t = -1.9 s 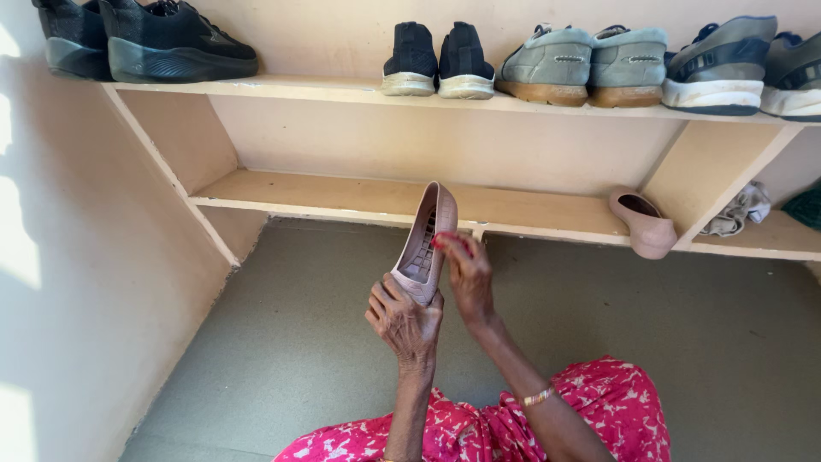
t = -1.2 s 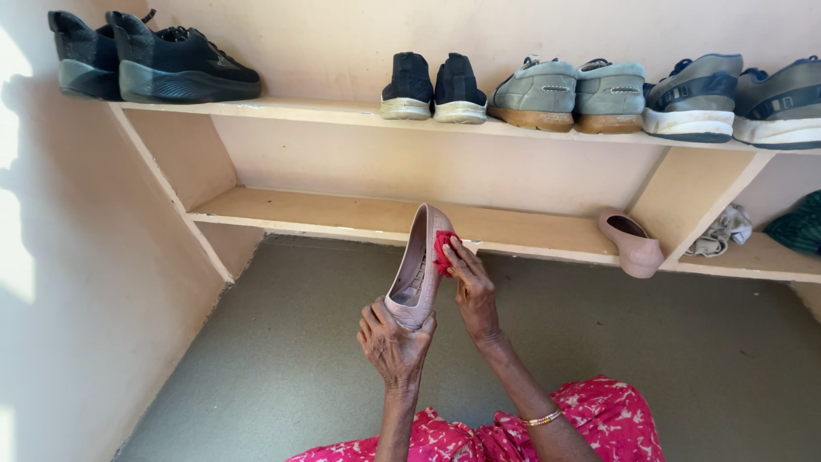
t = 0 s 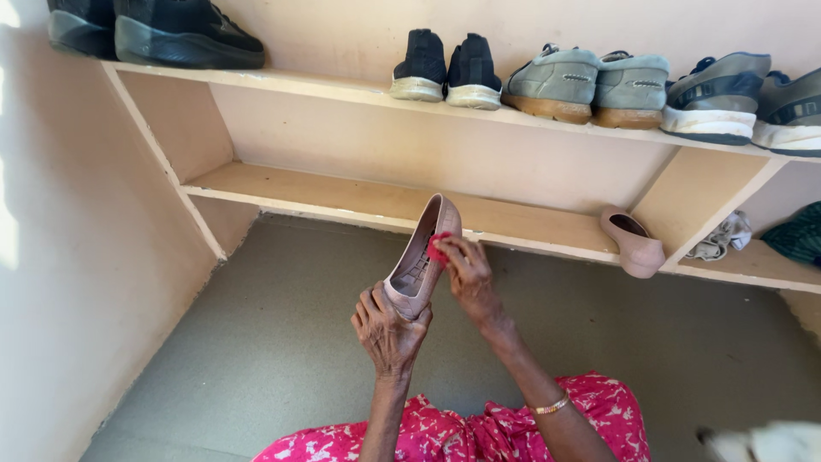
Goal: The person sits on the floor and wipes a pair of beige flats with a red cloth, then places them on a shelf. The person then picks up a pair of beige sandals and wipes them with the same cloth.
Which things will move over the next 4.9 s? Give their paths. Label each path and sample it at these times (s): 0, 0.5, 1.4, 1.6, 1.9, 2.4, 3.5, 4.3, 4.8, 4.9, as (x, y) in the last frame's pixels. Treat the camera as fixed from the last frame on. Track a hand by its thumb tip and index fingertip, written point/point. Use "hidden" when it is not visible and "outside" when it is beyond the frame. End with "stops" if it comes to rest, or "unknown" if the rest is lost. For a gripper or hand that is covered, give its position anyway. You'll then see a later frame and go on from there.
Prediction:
beige flat shoe: (422, 259) (415, 275) (431, 357) (438, 362) (443, 365) (437, 357) (423, 346) (420, 351) (418, 355) (415, 358)
red cloth: (439, 248) (441, 256) (462, 356) (470, 360) (476, 353) (491, 331) (447, 335) (480, 349) (477, 358) (472, 370)
left hand: (426, 306)/(383, 283) (419, 328)/(374, 301) (413, 405)/(387, 360) (413, 402)/(398, 358) (418, 394)/(414, 357) (409, 381)/(410, 341) (409, 380)/(398, 343) (398, 379)/(397, 339) (383, 359)/(394, 332) (384, 363)/(392, 328)
right hand: (448, 252)/(440, 236) (443, 276)/(442, 254) (469, 370)/(464, 348) (476, 370)/(472, 349) (481, 361)/(478, 341) (492, 330)/(490, 317) (450, 348)/(445, 332) (481, 344)/(480, 335) (481, 358)/(469, 347) (475, 366)/(462, 357)

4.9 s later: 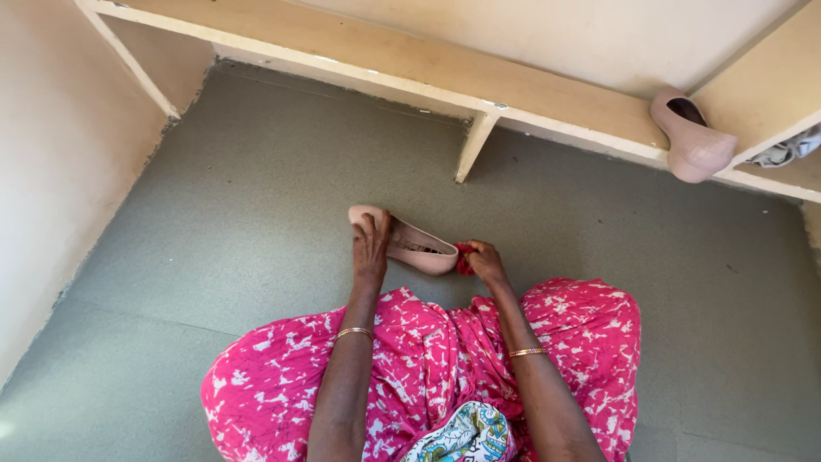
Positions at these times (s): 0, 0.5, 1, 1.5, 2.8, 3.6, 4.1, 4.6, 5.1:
beige flat shoe: (405, 243) (389, 225) (415, 222) (418, 216) (417, 205) (420, 206) (413, 213) (418, 218) (413, 224)
red cloth: (463, 258) (432, 247) (426, 236) (436, 225) (444, 222) (394, 254) (397, 216) (396, 207) (401, 181)
left hand: (372, 245)/(383, 210) (432, 258)/(385, 248) (416, 265)/(398, 246) (421, 261)/(399, 236) (439, 260)/(408, 222) (456, 265)/(454, 251) (436, 256)/(430, 234) (426, 260)/(418, 240) (430, 264)/(419, 246)
right hand: (467, 254)/(454, 244) (436, 250)/(430, 238) (425, 243)/(425, 231) (435, 225)/(440, 216) (442, 222)/(444, 215) (398, 254)/(393, 253) (405, 229)/(401, 229) (409, 211)/(407, 211) (413, 192)/(401, 188)

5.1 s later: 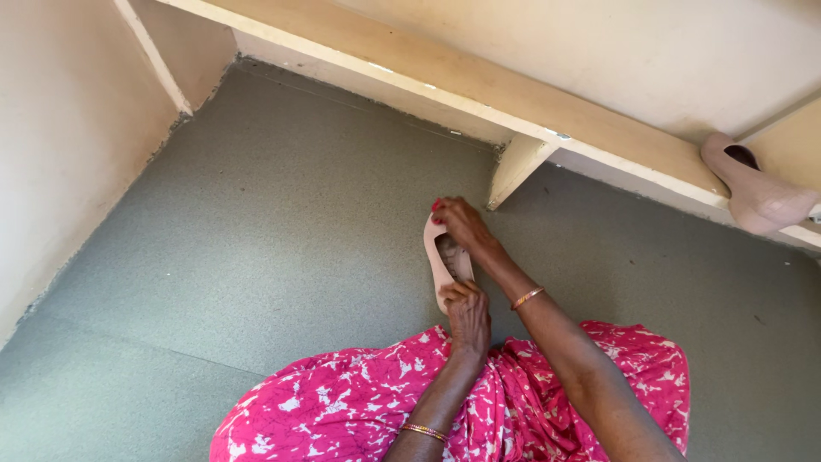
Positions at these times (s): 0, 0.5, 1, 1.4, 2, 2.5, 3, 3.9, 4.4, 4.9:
beige flat shoe: (448, 255) (449, 249) (448, 251) (445, 252) (461, 244) (463, 233) (450, 228) (410, 222) stops
red cloth: (437, 210) (456, 215) (425, 214) (419, 237) (498, 249) (477, 249) (467, 257) (430, 228) (433, 220) (434, 231)
left hand: (463, 299)/(453, 278) (480, 304)/(446, 269) (474, 316)/(447, 270) (470, 314)/(447, 271) (462, 297)/(443, 267) (469, 219)/(449, 216) (456, 229)/(435, 228) (407, 235)/(393, 226) (384, 254)/(373, 241) (385, 225)/(368, 218)
right hand: (449, 222)/(437, 218) (460, 228)/(447, 218) (444, 220)/(430, 219) (438, 242)/(422, 242) (503, 242)/(497, 232) (484, 239)/(481, 243) (473, 267)/(470, 249) (426, 225)/(426, 213) (434, 227)/(432, 224) (432, 239)/(428, 235)

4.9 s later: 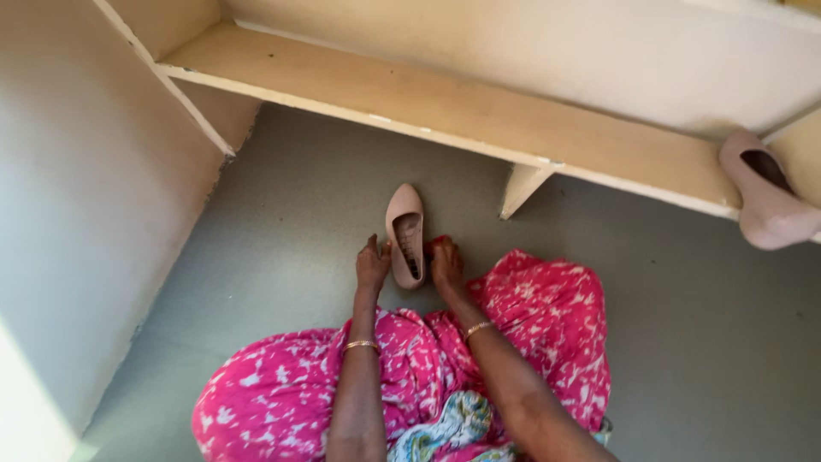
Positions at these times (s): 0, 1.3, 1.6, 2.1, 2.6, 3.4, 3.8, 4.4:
beige flat shoe: (407, 236) (403, 250) (401, 254) (402, 283) (395, 295) (417, 287) (403, 271) (403, 271)
red cloth: (439, 244) (398, 212) (385, 209) (421, 263) (416, 288) (438, 273) (450, 257) (444, 267)
left hand: (388, 244)/(374, 236) (407, 275)/(386, 241) (406, 275)/(384, 244) (409, 294)/(378, 284) (388, 295)/(365, 300) (408, 285)/(395, 264) (458, 336)/(448, 341) (456, 356)/(449, 362)
right hand: (437, 252)/(434, 248) (404, 217)/(395, 207) (388, 222)/(379, 210) (427, 268)/(417, 250) (418, 289)/(409, 276) (438, 273)/(434, 261) (451, 253)/(451, 242) (449, 267)/(446, 255)

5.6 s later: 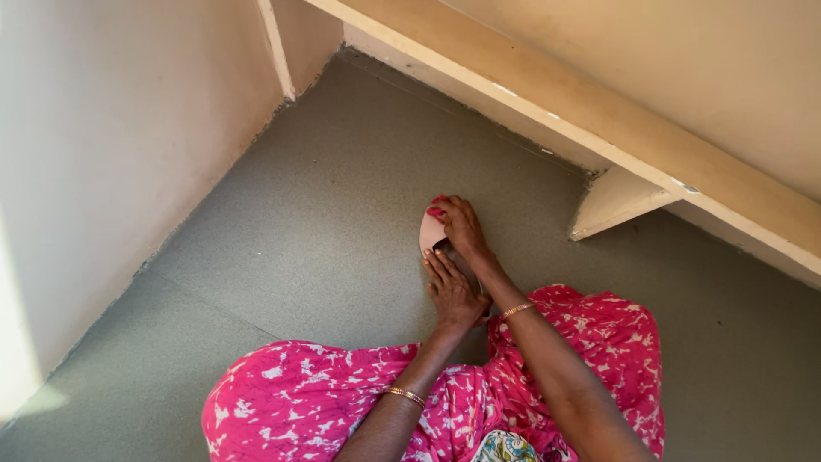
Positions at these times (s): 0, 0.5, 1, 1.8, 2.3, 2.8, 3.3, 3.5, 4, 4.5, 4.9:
beige flat shoe: (445, 254) (446, 259) (444, 261) (445, 259) (445, 260) (444, 259) (443, 257) (441, 262) (445, 274) (439, 267) (444, 263)
red cloth: (436, 208) (421, 222) (424, 213) (454, 221) (460, 246) (462, 223) (436, 207) (416, 212) (424, 220) (417, 237) (425, 234)
left hand: (493, 294)/(436, 254) (478, 275)/(429, 254) (473, 270)/(427, 239) (460, 273)/(430, 235) (458, 272)/(432, 232) (459, 273)/(433, 236) (461, 272)/(436, 240) (464, 269)/(439, 241) (476, 271)/(444, 242) (468, 313)/(442, 276) (472, 308)/(450, 273)
right hand: (446, 218)/(433, 209) (431, 237)/(417, 228) (437, 219)/(423, 214) (455, 219)/(462, 210) (461, 242)/(463, 238) (460, 225)/(463, 222) (445, 213)/(433, 205) (434, 216)/(417, 211) (434, 234)/(422, 228) (431, 244)/(419, 242) (436, 251)/(420, 246)

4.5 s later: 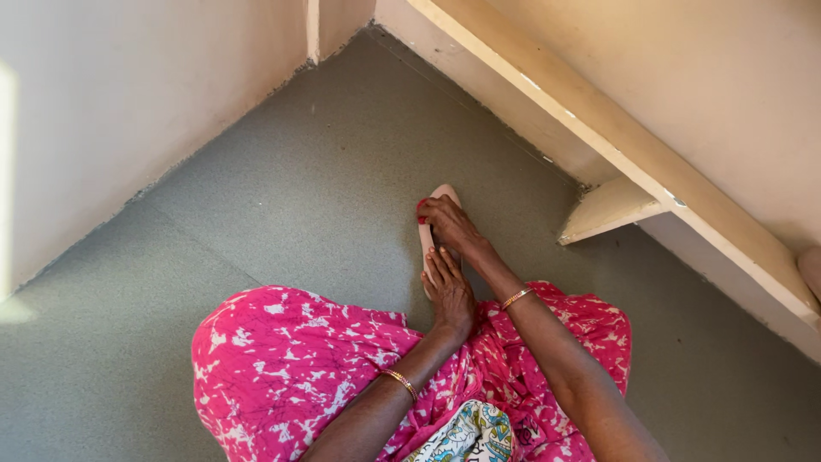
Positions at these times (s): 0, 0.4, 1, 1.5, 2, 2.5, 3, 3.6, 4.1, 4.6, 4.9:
beige flat shoe: (440, 243) (444, 240) (452, 237) (457, 230) (455, 227) (453, 225) (450, 230) (453, 231) (444, 235) (454, 226) (454, 226)
red cloth: (422, 212) (430, 209) (444, 225) (474, 226) (466, 247) (482, 256) (425, 257) (429, 236) (427, 212) (452, 198) (456, 204)
left hand: (461, 290)/(442, 251) (464, 287)/(448, 251) (472, 286)/(451, 247) (471, 283)/(436, 239) (467, 280)/(437, 239) (469, 284)/(458, 237) (482, 308)/(475, 280) (479, 289)/(470, 265) (463, 284)/(449, 246) (450, 207)/(439, 200) (444, 197)/(457, 210)
right hand: (434, 220)/(423, 217) (439, 227)/(424, 221) (450, 231)/(440, 226) (481, 228)/(479, 218) (471, 248)/(472, 237) (491, 258)/(484, 247) (428, 284)/(427, 269) (440, 245)/(432, 248) (439, 228)/(424, 220) (455, 200)/(455, 187) (457, 208)/(457, 188)

